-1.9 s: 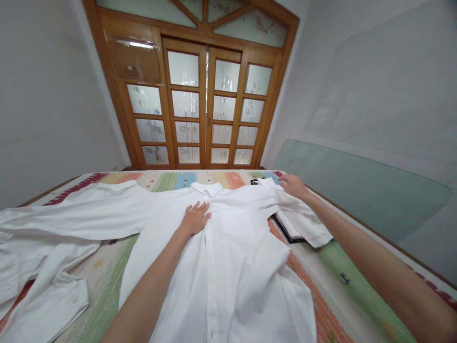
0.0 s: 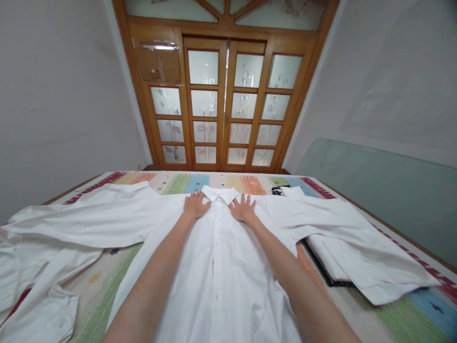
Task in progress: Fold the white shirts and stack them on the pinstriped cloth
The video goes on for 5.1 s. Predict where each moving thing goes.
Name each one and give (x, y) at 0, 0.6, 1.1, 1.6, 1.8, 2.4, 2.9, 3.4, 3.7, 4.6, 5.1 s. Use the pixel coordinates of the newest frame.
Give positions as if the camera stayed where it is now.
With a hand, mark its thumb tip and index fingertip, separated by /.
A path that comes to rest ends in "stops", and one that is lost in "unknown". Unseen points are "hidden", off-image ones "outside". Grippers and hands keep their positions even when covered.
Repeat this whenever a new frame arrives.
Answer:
white button-up shirt: (217, 259) (215, 260) (213, 257) (213, 257) (214, 256) (214, 255) (214, 255) (214, 254) (214, 254) (217, 249) (217, 250)
left hand: (209, 201)/(204, 196) (202, 191)/(203, 191) (205, 189)/(204, 184) (201, 192)/(204, 192) (204, 192)/(205, 191) (209, 185)/(206, 186) (208, 183)/(206, 188) (198, 191)/(203, 189) (208, 197)/(208, 190) (213, 203)/(208, 195) (213, 199)/(208, 193)

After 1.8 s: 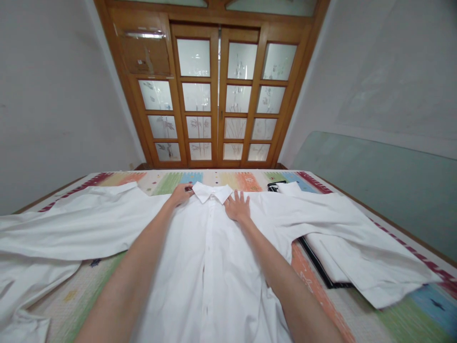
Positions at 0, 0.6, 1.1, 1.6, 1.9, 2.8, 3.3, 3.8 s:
left hand: (196, 192)/(197, 191) (202, 184)/(198, 185) (200, 182)/(198, 187) (190, 191)/(196, 189) (200, 197)/(200, 189) (206, 203)/(201, 195) (205, 199)/(201, 193) (185, 237)/(185, 221)

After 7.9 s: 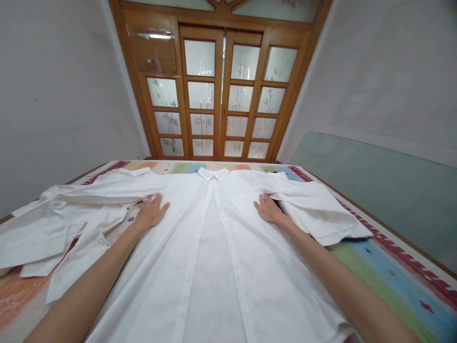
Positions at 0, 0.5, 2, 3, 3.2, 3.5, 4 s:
left hand: (166, 205)/(160, 197) (163, 208)/(159, 200) (158, 207)/(159, 206) (173, 228)/(173, 219) (192, 246)/(190, 247) outside/(212, 329) (228, 342)/(218, 342)
right hand: (254, 204)/(258, 196) (248, 205)/(246, 201) (225, 302)/(214, 303) (215, 216)/(220, 204) (215, 216)/(215, 207) (212, 206)/(207, 202) (211, 199)/(209, 194)

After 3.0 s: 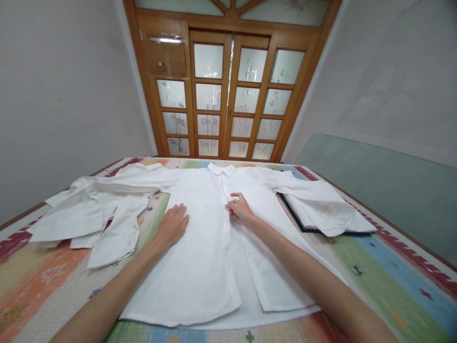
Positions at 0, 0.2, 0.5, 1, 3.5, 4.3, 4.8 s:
left hand: (188, 217)/(187, 210) (208, 231)/(205, 233) (235, 316)/(227, 301) (241, 315)/(232, 314) (264, 290)/(262, 288) unknown
right hand: (226, 207)/(230, 197) (226, 208)/(226, 200) (223, 199)/(218, 196) (221, 193)/(219, 189) (233, 195)/(229, 191) (227, 198)/(225, 190) (228, 200)/(230, 198)

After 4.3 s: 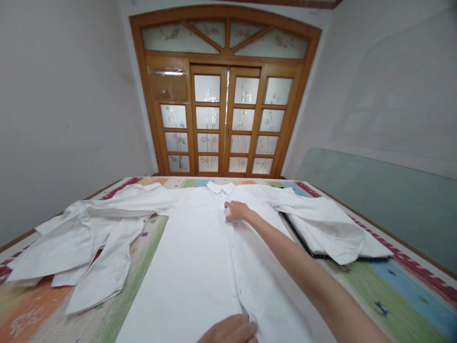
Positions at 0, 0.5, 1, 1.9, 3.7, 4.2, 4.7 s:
right hand: (227, 219)/(225, 210) (228, 222)/(231, 218) (226, 215)/(227, 210) (228, 210)/(229, 207) (222, 198)/(222, 199) (218, 202)/(218, 197) (223, 210)/(222, 203)

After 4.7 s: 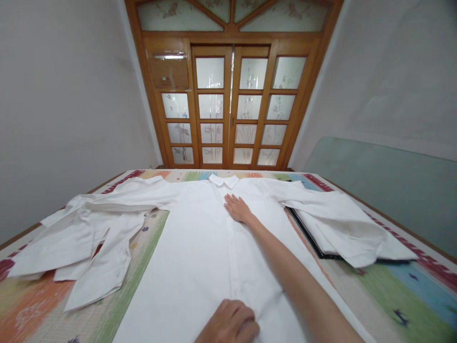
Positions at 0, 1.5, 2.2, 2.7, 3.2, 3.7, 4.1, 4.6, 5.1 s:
white button-up shirt: (229, 234) (232, 247) (232, 247) (232, 250) (233, 251) (235, 245) (232, 247) (229, 241) (229, 235)
right hand: (225, 205)/(224, 198) (247, 218)/(247, 208) (253, 222)/(251, 212) (264, 225)/(264, 216) (266, 227)/(265, 218) (268, 230)/(266, 220) (267, 231)/(265, 219) (244, 214)/(243, 206) (232, 201)/(231, 200)

